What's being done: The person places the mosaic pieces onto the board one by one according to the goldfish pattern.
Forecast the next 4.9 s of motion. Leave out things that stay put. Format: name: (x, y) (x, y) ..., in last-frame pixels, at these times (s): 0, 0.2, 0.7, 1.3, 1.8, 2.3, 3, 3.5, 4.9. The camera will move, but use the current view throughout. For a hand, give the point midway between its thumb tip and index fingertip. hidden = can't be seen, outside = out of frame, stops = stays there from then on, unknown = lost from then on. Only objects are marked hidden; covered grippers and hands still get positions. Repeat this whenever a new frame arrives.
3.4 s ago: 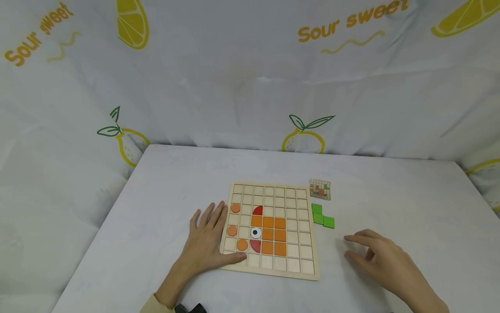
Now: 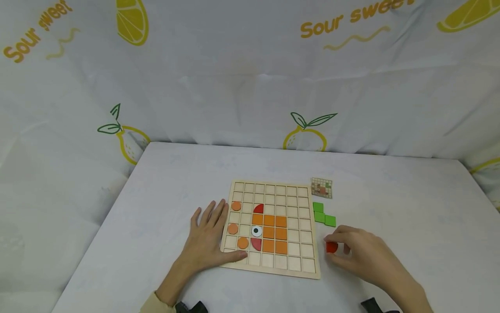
red quarter-circle tile: (332, 247) (322, 246) (298, 245) (294, 248) stops
green square tile: (330, 221) (330, 221) (330, 221) (330, 221) (330, 221) (330, 221) (330, 220) (330, 221) (295, 211)
right hand: (332, 254) (321, 252) (299, 252) (296, 252) (296, 251) (318, 232) (334, 224) (336, 225) (300, 212)

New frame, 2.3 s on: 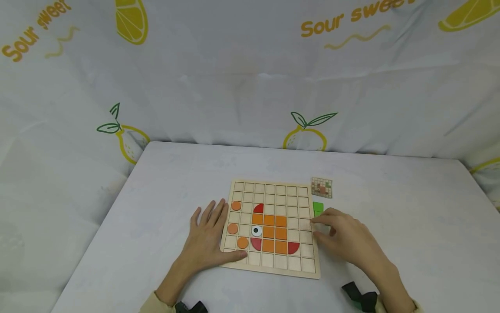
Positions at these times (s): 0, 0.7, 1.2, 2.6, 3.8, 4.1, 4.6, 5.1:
green square tile: (330, 220) (330, 220) (331, 220) (295, 210) stops
right hand: (319, 232) (334, 224) (336, 225) (300, 211) (310, 212) (319, 217) (323, 220) (325, 226)

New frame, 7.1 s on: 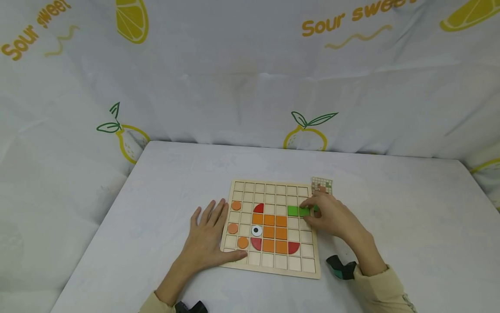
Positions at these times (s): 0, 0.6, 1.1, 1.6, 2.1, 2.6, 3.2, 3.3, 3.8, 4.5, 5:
green square tile: (317, 209) (317, 209) (319, 206) (319, 208) (320, 207) (318, 204) (307, 200) (304, 199) (294, 198) stops
right hand: (309, 216) (317, 210) (320, 210) (321, 211) (322, 211) (320, 207) (310, 203) (308, 202) (298, 200) stops

